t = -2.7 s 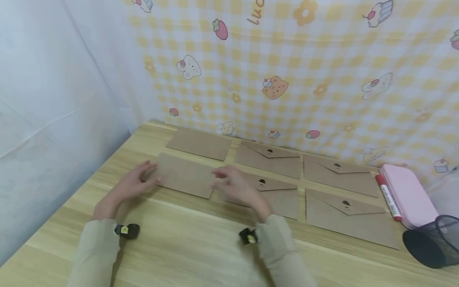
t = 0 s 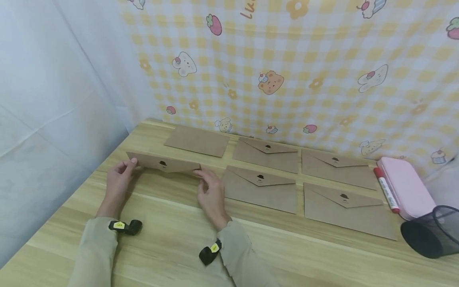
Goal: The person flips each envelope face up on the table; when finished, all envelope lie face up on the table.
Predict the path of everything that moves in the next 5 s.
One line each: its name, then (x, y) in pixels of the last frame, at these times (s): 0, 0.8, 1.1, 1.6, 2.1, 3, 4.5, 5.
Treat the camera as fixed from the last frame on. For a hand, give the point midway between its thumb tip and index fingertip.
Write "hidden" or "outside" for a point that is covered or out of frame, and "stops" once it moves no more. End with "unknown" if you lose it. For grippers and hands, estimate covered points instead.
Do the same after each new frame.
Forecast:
brown paper envelope: (164, 163) (165, 166) (166, 166) (171, 166) (175, 169) (176, 169) (182, 170) (184, 170)
left hand: (130, 164) (131, 165) (131, 165) (137, 165) (140, 169) (143, 167) (152, 171) (153, 172)

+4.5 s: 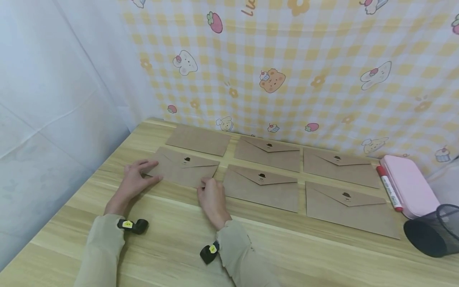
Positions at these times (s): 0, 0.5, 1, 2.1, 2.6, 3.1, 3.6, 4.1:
brown paper envelope: (199, 140) (199, 140) (199, 140) (198, 134) (199, 137) (199, 134) (200, 131) (201, 127)
left hand: (154, 170) (154, 172) (153, 160) (181, 140) (173, 135) (169, 134) (168, 130) (169, 119)
right hand: (197, 184) (197, 183) (204, 154) (212, 147) (222, 137) (224, 136) (222, 132) (224, 129)

